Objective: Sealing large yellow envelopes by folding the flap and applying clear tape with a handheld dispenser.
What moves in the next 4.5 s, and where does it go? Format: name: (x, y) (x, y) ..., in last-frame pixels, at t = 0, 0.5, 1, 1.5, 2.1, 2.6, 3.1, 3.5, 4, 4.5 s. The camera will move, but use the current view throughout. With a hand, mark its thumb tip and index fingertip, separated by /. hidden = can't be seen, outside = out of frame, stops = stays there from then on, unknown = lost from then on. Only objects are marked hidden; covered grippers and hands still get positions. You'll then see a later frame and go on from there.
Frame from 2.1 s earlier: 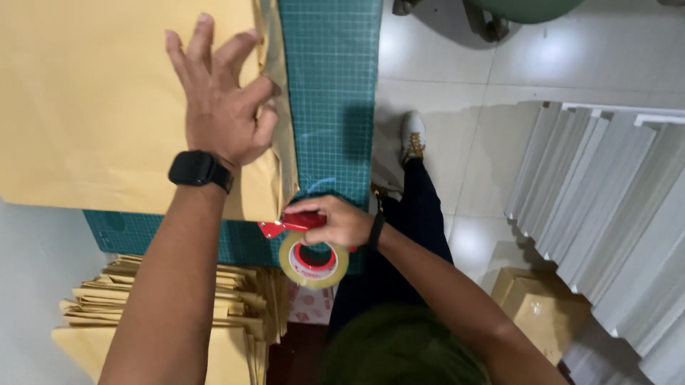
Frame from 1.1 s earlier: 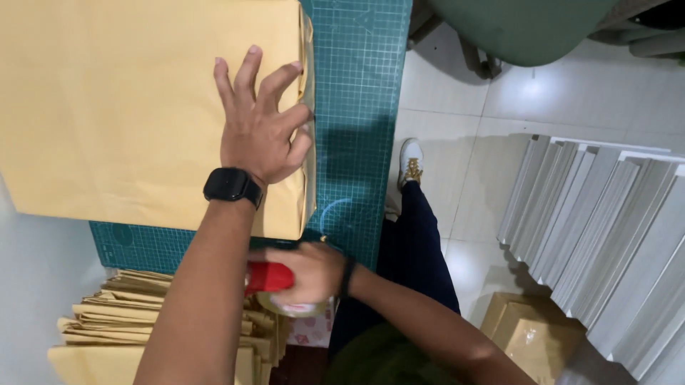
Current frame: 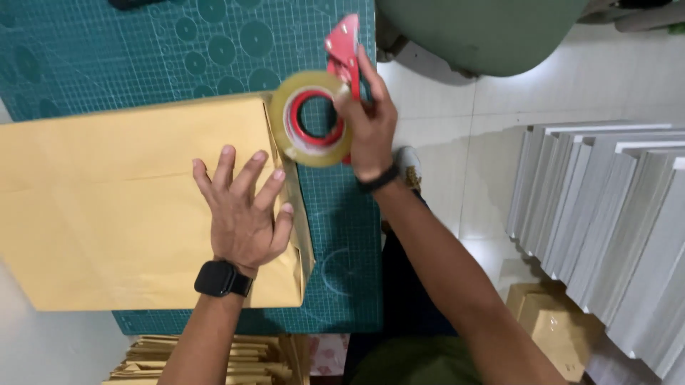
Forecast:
yellow paper-wrapped parcel: (144, 205) (140, 209) (151, 218) stops
red tape dispenser with clear tape roll: (323, 102) (352, 242) (434, 333) (468, 330) outside outside outside outside outside (451, 355)
small white tape scrap: hidden hidden hidden (450, 300) (462, 355) outside (289, 332) (281, 327) stops
left hand: (286, 201)/(283, 170) (284, 198)/(283, 170) (403, 356)/(407, 335) (445, 357)/(453, 338) outside outside outside/(263, 380) outside outside (218, 311)/(232, 309)
right hand: (339, 98)/(362, 58) (357, 253)/(368, 202) (438, 345)/(437, 332) (476, 340)/(516, 358) outside outside outside outside outside (468, 382)/(454, 336)

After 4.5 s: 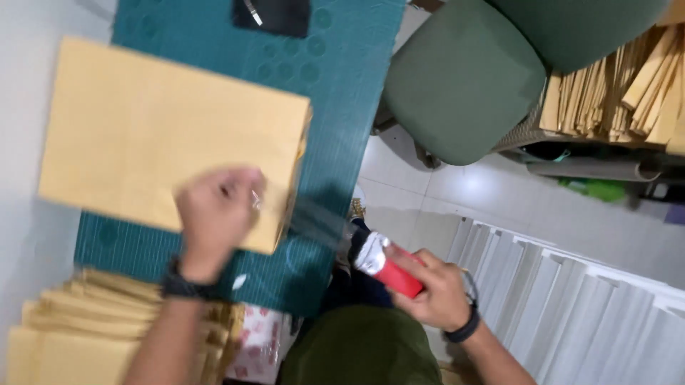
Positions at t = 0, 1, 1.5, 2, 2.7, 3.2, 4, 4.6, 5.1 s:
yellow paper-wrapped parcel: (174, 144) (186, 144) (208, 98) (196, 128) (184, 165) (179, 167) (189, 144) (178, 140) (182, 144)
red tape dispenser with clear tape roll: (383, 264) (363, 134) (343, 151) (312, 232) (291, 289) (254, 296) (315, 260) (340, 131) (345, 221)
left hand: (260, 180)/(264, 186) (236, 85)/(240, 89) (284, 66)/(285, 73) (315, 123)/(319, 102) (301, 161)/(299, 159) (300, 161)/(299, 159) (297, 146)/(307, 122) (289, 146)/(285, 114) (339, 165)/(334, 154)
right hand: (389, 286)/(388, 249) (363, 127)/(346, 114) (347, 149)/(340, 128) (316, 229)/(312, 200) (294, 289)/(293, 255) (255, 295)/(245, 265) (325, 261)/(333, 234) (355, 135)/(362, 126) (347, 241)/(361, 211)

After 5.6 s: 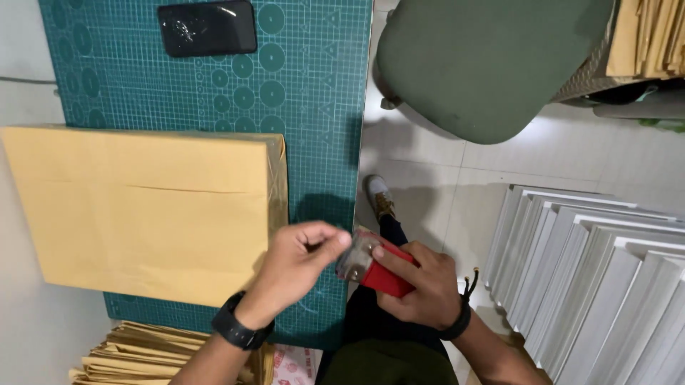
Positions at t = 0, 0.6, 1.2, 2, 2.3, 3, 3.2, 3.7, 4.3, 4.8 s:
yellow paper-wrapped parcel: (150, 214) (150, 214) (155, 203) (157, 230) (154, 232) (156, 223) (155, 222) (157, 214) stops
red tape dispenser with clear tape roll: (375, 265) (348, 139) (321, 165) (309, 328) (297, 349) (284, 340) (285, 344) (345, 342) (316, 269) (316, 149)
left hand: (347, 240)/(353, 242) (252, 103)/(249, 119) (243, 100)/(240, 100) (258, 261)/(259, 233) (258, 262)/(258, 233) (260, 260)/(259, 231) (260, 261)/(259, 233) (292, 325)/(289, 323) (251, 312)/(251, 315) (248, 249)/(245, 220)
right hand: (380, 284)/(377, 250) (338, 148)/(322, 119) (328, 169)/(312, 136) (315, 310)/(312, 272) (301, 332)/(300, 295) (286, 322)/(281, 290) (284, 325)/(273, 301) (350, 326)/(354, 273) (326, 268)/(337, 236) (335, 162)/(347, 123)

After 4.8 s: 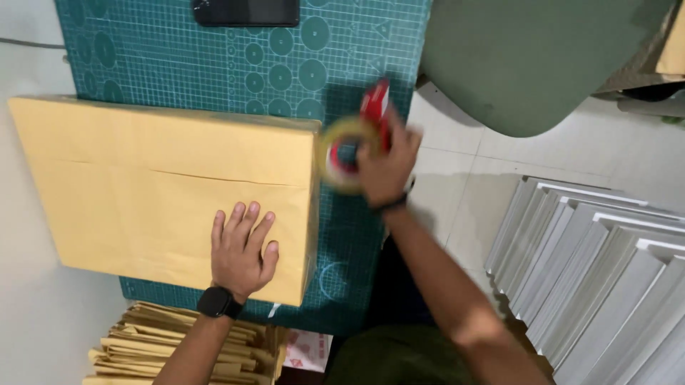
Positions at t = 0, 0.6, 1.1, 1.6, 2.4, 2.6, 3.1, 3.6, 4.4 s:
yellow paper-wrapped parcel: (173, 198) (179, 194) (172, 202) (179, 211) (191, 211) (196, 206) (228, 213) (255, 206) (265, 243)
red tape dispenser with clear tape roll: (356, 141) (352, 184) (339, 273) (425, 158) (372, 59) stops
left hand: (275, 242)/(273, 212) (278, 240)/(277, 211) (268, 239)/(265, 216) (232, 341)/(219, 324) (258, 309)/(269, 280) (264, 292)/(286, 271) (281, 305)/(303, 295) (278, 308)/(287, 301) (248, 346)/(268, 330)
right hand: (367, 152)/(386, 111) (364, 188)/(376, 149) (352, 268)/(355, 242) (429, 158)/(460, 118) (289, 142)/(280, 102) (288, 165)/(274, 122) (350, 204)/(328, 171) (327, 148)/(315, 77) (293, 146)/(312, 137)

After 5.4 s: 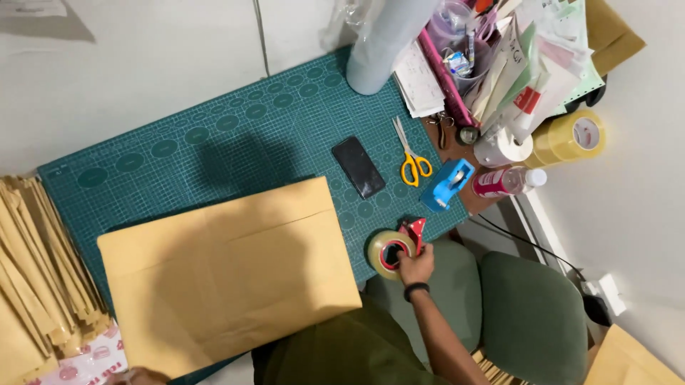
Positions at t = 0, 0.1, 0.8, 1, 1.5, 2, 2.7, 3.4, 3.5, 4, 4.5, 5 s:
yellow paper-wrapped parcel: (231, 273) (231, 274) (231, 274) (231, 274) (231, 274) (231, 274) (231, 274) (224, 280) (209, 289) (207, 288) (217, 272) (229, 270)
red tape dispenser with clear tape roll: (396, 249) (401, 254) (316, 291) (305, 307) (276, 309) (231, 295) (186, 261) (186, 259) (183, 261) (240, 239) (343, 206) (362, 200)
right hand: (400, 252)/(416, 245) (408, 255)/(419, 243) (347, 297)/(322, 275) (335, 316)/(309, 292) (310, 314)/(269, 291) (270, 300)/(229, 286) (225, 266)/(194, 252) (216, 266)/(202, 249) (213, 268)/(198, 250) (270, 242)/(246, 231) (367, 217)/(343, 201) (387, 215)/(370, 201)

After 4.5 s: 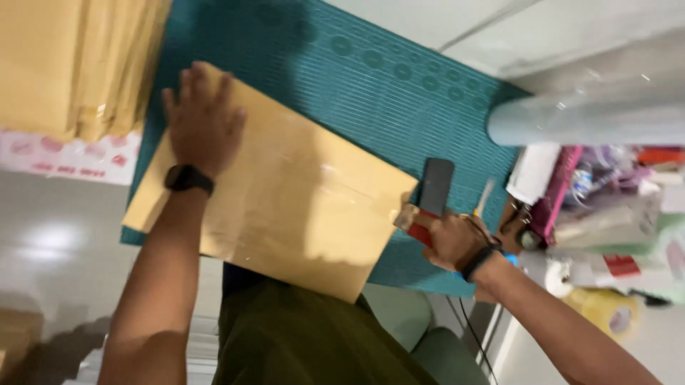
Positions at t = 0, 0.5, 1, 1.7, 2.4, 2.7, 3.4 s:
yellow paper-wrapped parcel: (273, 187) (277, 189) (277, 184) (268, 198) (268, 198) (261, 197) (277, 200)
red tape dispenser with clear tape roll: (417, 225) (431, 231) (436, 246) (400, 232) (130, 84) (337, 179) (412, 192)
left hand: (242, 111)/(227, 73) (248, 115)/(236, 82) (398, 239)/(400, 228) (355, 306)/(362, 296) (182, 260)/(196, 242) (127, 230)/(143, 215) (176, 125)/(174, 109)
right hand: (428, 250)/(417, 219) (443, 261)/(434, 236) (411, 235)/(413, 232) (407, 254)/(402, 223) (166, 122)/(130, 75) (337, 200)/(337, 167) (401, 204)/(424, 176)

